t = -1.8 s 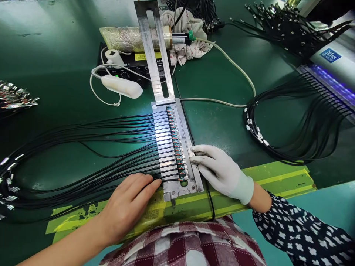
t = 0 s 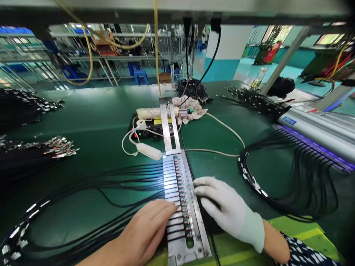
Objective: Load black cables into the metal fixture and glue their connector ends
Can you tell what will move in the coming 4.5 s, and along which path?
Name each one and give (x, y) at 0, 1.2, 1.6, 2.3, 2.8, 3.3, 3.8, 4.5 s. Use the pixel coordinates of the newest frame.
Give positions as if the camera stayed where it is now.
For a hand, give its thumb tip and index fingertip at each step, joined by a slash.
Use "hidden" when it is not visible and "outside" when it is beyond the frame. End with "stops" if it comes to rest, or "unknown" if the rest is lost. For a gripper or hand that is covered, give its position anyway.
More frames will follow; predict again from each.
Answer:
glue dispenser syringe with green cap: (182, 112) (184, 114) (207, 113) (211, 151) (210, 164) stops
right hand: (203, 196)/(193, 193) (182, 104)/(183, 104) (203, 100)/(205, 99) (191, 153)/(195, 148) (188, 165)/(187, 159) stops

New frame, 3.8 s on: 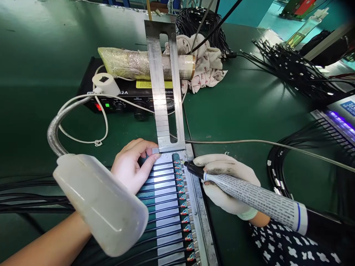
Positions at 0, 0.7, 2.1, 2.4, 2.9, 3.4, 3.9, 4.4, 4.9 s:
left hand: (157, 154)/(158, 155) (170, 215)/(168, 176) (170, 215)/(167, 176) (171, 215)/(167, 176) (170, 216)/(167, 175) (170, 216)/(167, 176) (166, 213)/(167, 176) (171, 216)/(167, 175) (172, 218)/(168, 174)
right hand: (202, 182)/(205, 176) (202, 182)/(205, 176) (204, 186)/(206, 179) (204, 185)/(206, 178) (202, 182)/(205, 175) (204, 186)/(206, 180) (205, 187)/(206, 181) (207, 187)/(209, 184) (206, 188)/(207, 185)

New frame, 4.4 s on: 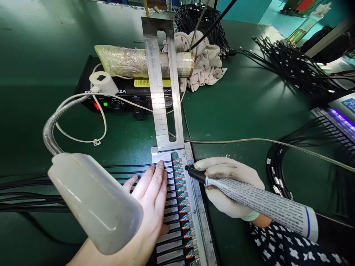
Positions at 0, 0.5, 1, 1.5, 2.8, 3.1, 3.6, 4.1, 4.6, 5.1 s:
glue dispenser syringe with green cap: (266, 205) (267, 206) (270, 210) (269, 208) (269, 210) (290, 222) (271, 216) (275, 221) (278, 223) (272, 215)
left hand: (170, 215)/(166, 174) (171, 216)/(167, 173) (169, 211)/(165, 174) (161, 208)/(165, 174) (154, 209)/(165, 174) (155, 208)/(164, 173) (157, 208)/(165, 174) (158, 209)/(166, 173) (158, 209)/(166, 173) (165, 209)/(166, 173)
right hand: (205, 185)/(207, 182) (204, 187)/(206, 183) (206, 187)/(207, 186) (206, 188)/(207, 185) (206, 189)/(206, 186) (213, 196)/(215, 192) (207, 194)/(209, 192) (208, 194)/(209, 195) (210, 196)/(210, 195) (208, 192)/(207, 191)

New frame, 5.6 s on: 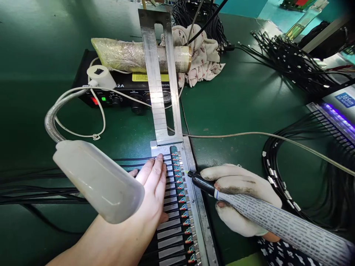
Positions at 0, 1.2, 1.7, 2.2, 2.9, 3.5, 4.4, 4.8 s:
glue dispenser syringe with green cap: (286, 225) (273, 218) (273, 214) (272, 211) (290, 216) (277, 223) (291, 182) (282, 136)
left hand: (159, 202)/(165, 167) (161, 202)/(165, 166) (161, 201)/(165, 166) (162, 202)/(164, 167) (164, 201)/(164, 166) (161, 202)/(164, 166) (158, 201)/(164, 166) (152, 198)/(165, 167)
right hand: (215, 195)/(217, 193) (209, 194)/(210, 193) (209, 192)/(209, 191) (210, 190)/(210, 188) (218, 196)/(221, 187) (211, 199)/(212, 197) (235, 172)/(236, 168) (263, 117)/(248, 121)

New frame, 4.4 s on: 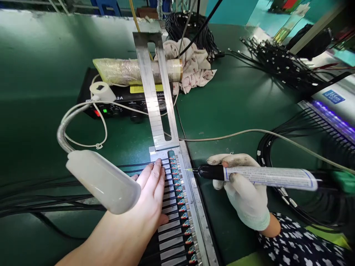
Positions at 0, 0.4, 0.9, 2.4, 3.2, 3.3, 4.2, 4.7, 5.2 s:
glue dispenser syringe with green cap: (272, 177) (265, 136) (224, 81) (247, 177) (243, 175) (243, 175) (247, 176) (251, 178) (251, 183)
left hand: (159, 204)/(163, 170) (153, 201)/(164, 171) (157, 199)/(166, 172) (165, 206)/(163, 170) (167, 210)/(164, 172) (168, 211)/(164, 171) (163, 203)/(164, 173) (164, 203)/(163, 169) (162, 206)/(163, 170)
right hand: (225, 172)/(225, 167) (245, 120)/(235, 124) (211, 65)/(209, 75) (198, 172)/(200, 164) (196, 169)/(197, 161) (196, 169)/(197, 160) (200, 173)/(201, 166) (202, 173)/(205, 165) (202, 180)/(203, 171)

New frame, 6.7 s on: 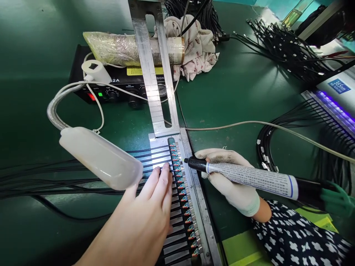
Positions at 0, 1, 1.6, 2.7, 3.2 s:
glue dispenser syringe with green cap: (258, 179) (258, 179) (269, 190) (267, 190) (267, 201)
left hand: (171, 225)/(172, 188) (172, 222)/(174, 182) (171, 226)/(173, 181) (171, 221)/(173, 182) (175, 233)/(177, 193)
right hand: (204, 173)/(207, 164) (204, 174)/(206, 165) (207, 181)/(211, 170) (210, 185)/(213, 175) (207, 190)/(210, 179)

